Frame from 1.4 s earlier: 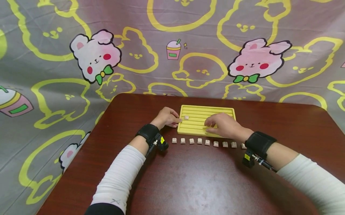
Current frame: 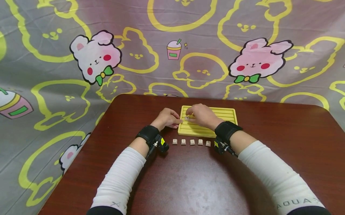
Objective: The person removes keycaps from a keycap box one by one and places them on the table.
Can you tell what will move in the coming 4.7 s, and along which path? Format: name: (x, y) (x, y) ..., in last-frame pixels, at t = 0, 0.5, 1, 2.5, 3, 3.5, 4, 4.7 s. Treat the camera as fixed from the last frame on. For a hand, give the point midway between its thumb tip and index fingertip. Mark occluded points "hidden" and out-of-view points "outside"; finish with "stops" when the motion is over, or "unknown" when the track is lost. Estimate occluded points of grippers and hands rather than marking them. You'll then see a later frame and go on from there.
small beige keycap: (187, 119) (187, 118) (187, 118) (202, 119) (213, 122) (221, 126) (231, 129) (241, 132)
right hand: (179, 118) (177, 119) (178, 119) (190, 120) (201, 125) (208, 128) (219, 130) (230, 132)

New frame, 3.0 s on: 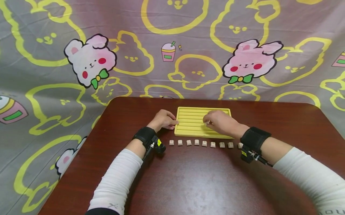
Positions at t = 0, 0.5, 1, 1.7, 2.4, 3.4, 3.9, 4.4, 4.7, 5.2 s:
small beige keycap: (208, 122) (216, 126) (226, 128) (236, 131) (245, 132) (256, 135) (260, 137) (266, 140) (268, 143) (270, 146)
right hand: (196, 125) (204, 129) (214, 130) (225, 132) (233, 133) (244, 135) (248, 136) (253, 139) (256, 142) (256, 145)

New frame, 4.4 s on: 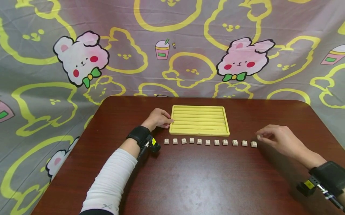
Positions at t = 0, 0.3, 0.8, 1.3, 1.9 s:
small beige keycap: (259, 137) (261, 140) (262, 143) stops
right hand: (246, 137) (249, 139) (250, 142) stops

